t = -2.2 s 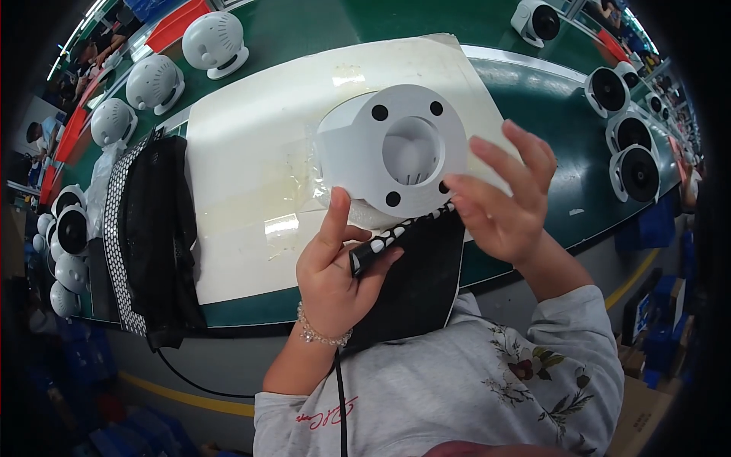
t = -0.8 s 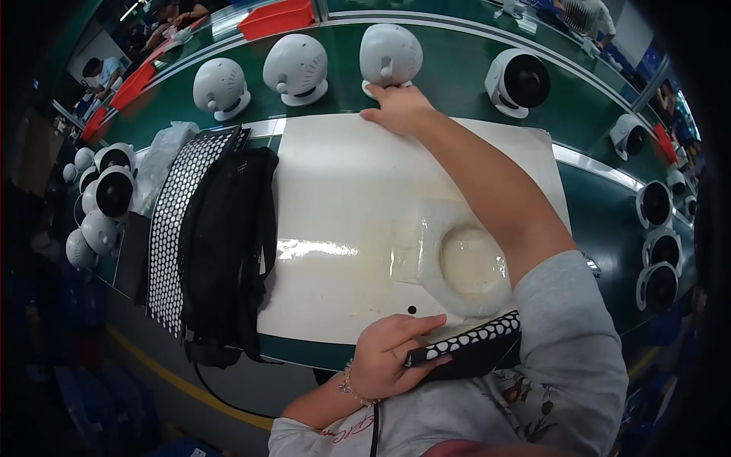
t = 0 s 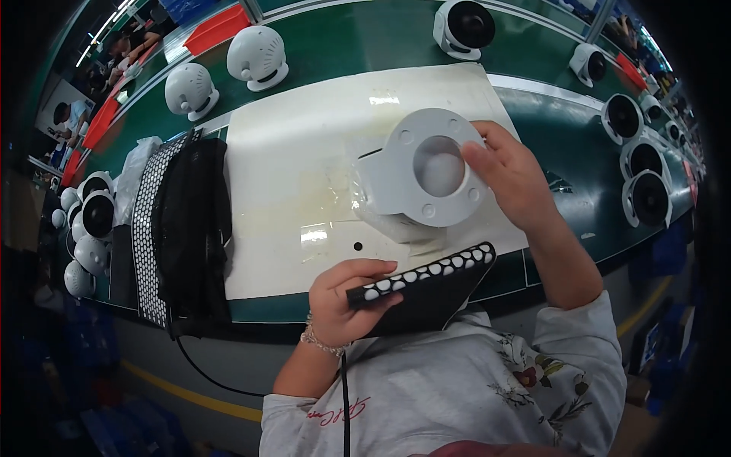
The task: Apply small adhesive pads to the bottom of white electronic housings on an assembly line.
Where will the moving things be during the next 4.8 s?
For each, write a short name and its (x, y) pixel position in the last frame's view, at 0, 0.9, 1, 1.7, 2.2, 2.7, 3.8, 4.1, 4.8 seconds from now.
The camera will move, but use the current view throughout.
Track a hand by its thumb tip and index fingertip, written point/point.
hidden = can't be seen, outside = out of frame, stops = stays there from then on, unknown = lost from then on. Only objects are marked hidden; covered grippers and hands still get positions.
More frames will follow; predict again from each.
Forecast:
white round fan with black grille: (425, 171) (428, 170) (428, 170) (428, 170) (422, 179) (418, 185) (426, 172) (418, 173) (416, 183)
black sheet of adhesive pads: (425, 291) (421, 282) (420, 283) (443, 282) (440, 278) (439, 281) (432, 287) stops
left hand: (400, 298)/(383, 286) (390, 279)/(381, 276) (391, 280)/(382, 276) (411, 281)/(402, 273) (409, 273)/(404, 262) (410, 273)/(408, 260) (415, 268)/(406, 257) (413, 267)/(406, 256) (408, 265)/(397, 252)
right hand: (462, 149)/(456, 147) (468, 259)/(482, 238) (466, 258)/(481, 238) (484, 154)/(531, 65) (473, 142)/(478, 68) (426, 143)/(404, 78) (458, 246)/(454, 216) (470, 246)/(479, 237) (482, 222)/(483, 201)

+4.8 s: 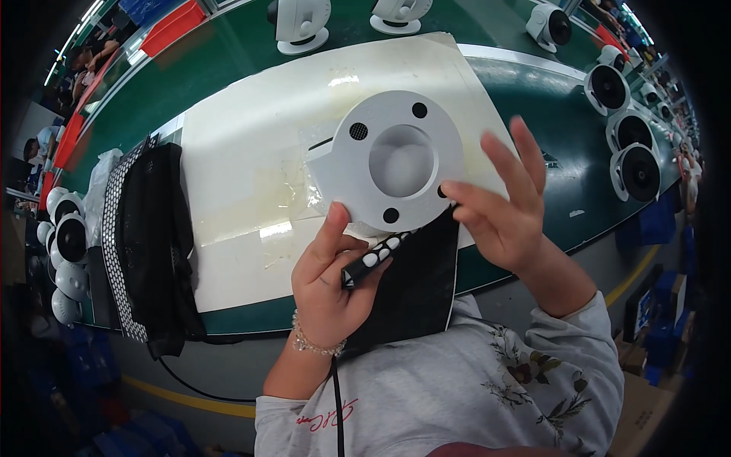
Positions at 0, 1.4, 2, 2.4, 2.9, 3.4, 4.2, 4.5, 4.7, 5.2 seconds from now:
white round fan with black grille: (386, 163) (313, 15) stops
white round fan with black grille: (300, 23) (300, 23) (300, 23) outside (517, 87) (521, 93) (385, 160) stops
white round fan with black grille: (400, 11) (400, 11) (470, 4) (485, 0) (567, 87) stops
black sheet of adhesive pads: (411, 286) (378, 286) (385, 280) (373, 292) (362, 283) (378, 294) (394, 299) (391, 296) (387, 299) (389, 304)
left hand: (377, 261)/(361, 251) (338, 304)/(330, 291) (347, 300)/(334, 288) (326, 299)/(318, 277) (316, 276)/(304, 261) (339, 297)/(322, 277) (362, 298)/(342, 271) (355, 298)/(342, 293) (354, 298)/(341, 293) (366, 298)/(353, 296)
right hand: (456, 211)/(456, 186) (328, 79)/(326, 70) (401, 31)/(428, 16) (444, 34)/(456, 25) (519, 144)/(522, 128) (524, 90)/(533, 82) (437, 281)/(443, 233) (451, 259)/(454, 223) (447, 265)/(459, 240) (433, 274)/(455, 280)

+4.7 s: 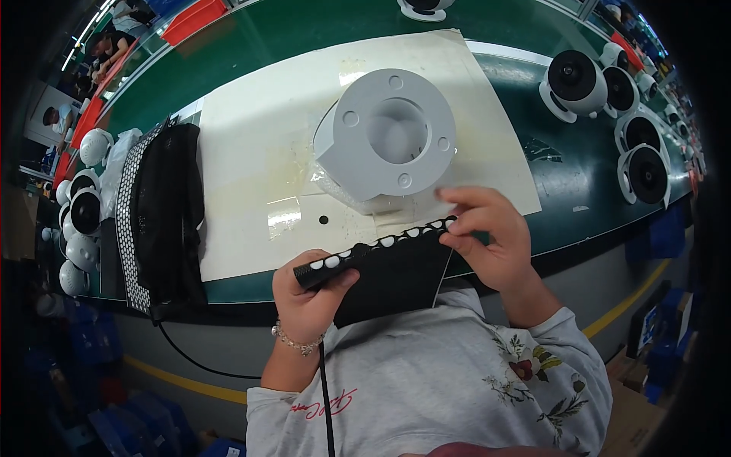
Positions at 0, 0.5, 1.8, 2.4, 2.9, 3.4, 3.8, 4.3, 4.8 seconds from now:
white round fan with black grille: (385, 137) (385, 137) (384, 139) (380, 138) (377, 138) (347, 139) (375, 136) (371, 132) (380, 131)
black sheet of adhesive pads: (383, 272) (383, 275) (418, 257) (416, 255) (415, 258) (413, 261) (413, 261) (407, 265) (414, 256)
left hand: (351, 271)/(339, 265) (363, 272)/(351, 269) (389, 254)/(376, 238) (390, 253)/(377, 235) (388, 251)/(375, 235) (392, 254)/(381, 230) (389, 249)/(376, 232) (385, 243)/(375, 232) (383, 245)/(372, 231)
right hand: (442, 242)/(453, 216) (427, 247)/(444, 247) (426, 78)/outside (413, 86)/outside (392, 113)/(394, 10) (378, 128)/(367, 72) (427, 160)/(424, 125) (421, 213)/(426, 173) (455, 169)/(456, 159)

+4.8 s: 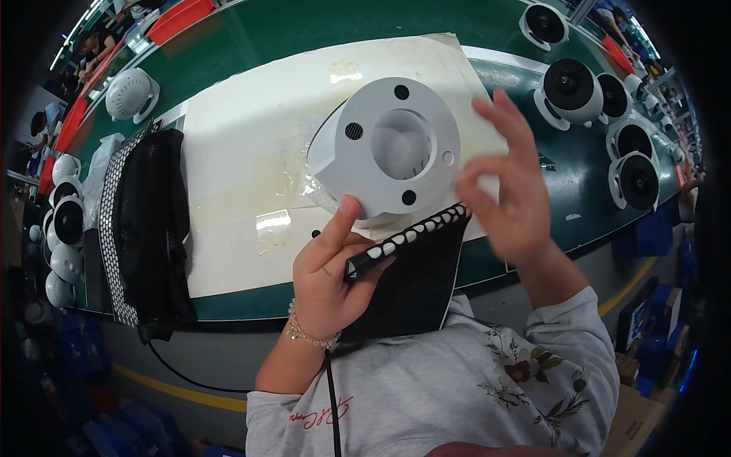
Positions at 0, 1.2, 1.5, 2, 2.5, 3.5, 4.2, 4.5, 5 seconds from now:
white round fan with black grille: (385, 149) (350, 76) outside (561, 33) stops
white round fan with black grille: (569, 93) (569, 93) (569, 93) (572, 89) (522, 106) (381, 151) stops
black sheet of adhesive pads: (411, 272) (419, 275) (430, 274) (421, 274) (413, 281) (395, 272) (386, 280) (383, 279) (407, 267)
left hand: (379, 260)/(368, 247) (375, 284)/(377, 271) (378, 293)/(389, 276) (376, 286)/(377, 273) (380, 281)/(370, 272) (358, 271)/(346, 259) (357, 271)/(346, 268) (362, 275)/(346, 270) (376, 265)/(367, 250)
right hand: (458, 186)/(459, 176) (386, 58)/(376, 46) (380, 27)/(379, 21) (518, 114)/(536, 96) (550, 89)/(541, 61) (449, 244)/(463, 212) (437, 258)/(472, 272) (438, 272)/(446, 271) (435, 107)/(426, 5)

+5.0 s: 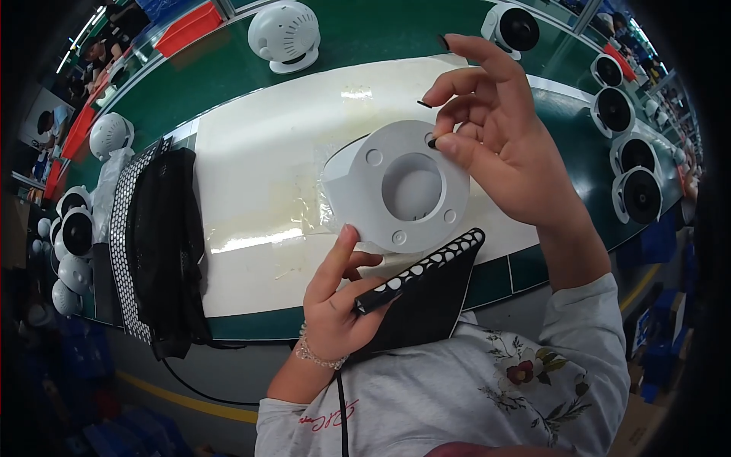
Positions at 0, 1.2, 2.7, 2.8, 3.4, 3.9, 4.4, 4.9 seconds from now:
white round fan with black grille: (396, 187) (376, 196) (400, 185) (400, 186) (402, 184) (338, 61) (362, 10) (362, 10)
white round fan with black grille: (284, 34) (284, 34) (284, 34) (284, 34) (284, 34) (284, 34) (284, 34) (481, 35)
left hand: (390, 289)/(382, 276) (384, 288)/(382, 274) (389, 285)/(384, 274) (390, 283)/(381, 273) (389, 281)/(379, 271) (374, 305)/(378, 294) (379, 308)/(380, 293) (385, 298)/(377, 287)
right hand: (452, 142)/(446, 41) (416, 191)/(389, 130) (453, 266)/(459, 262) (462, 243)/(468, 237) (480, 205)/(483, 150) (347, 38)/(349, 26) (401, 52)/(414, 43) (513, 41)/(510, 30)

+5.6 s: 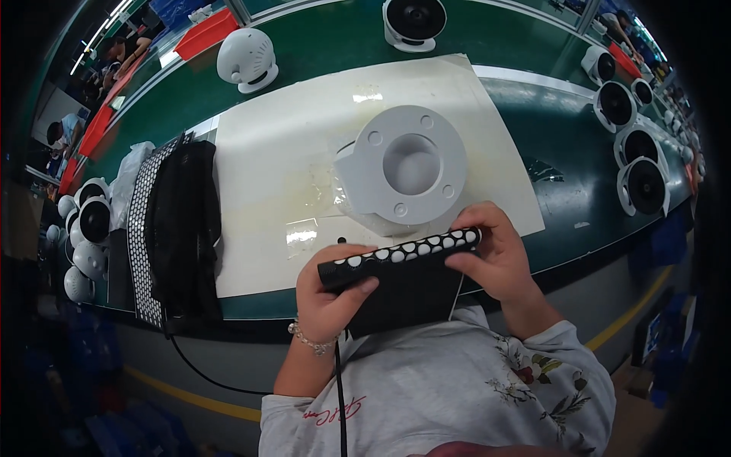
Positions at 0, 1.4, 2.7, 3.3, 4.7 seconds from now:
white round fan with black grille: (402, 168) (402, 168) (404, 167) (386, 172) (406, 164)
black sheet of adhesive pads: (402, 280) (403, 292) (433, 270) (430, 279) (421, 292)
left hand: (373, 275)/(361, 253) (385, 286)/(382, 275) (394, 268)/(391, 255) (390, 277)/(396, 252) (388, 269)/(395, 248)
right hand: (457, 251)/(463, 211) (421, 280)/(435, 265) (451, 134)/(459, 60) (416, 161)/(391, 101) (425, 265)/(444, 256)

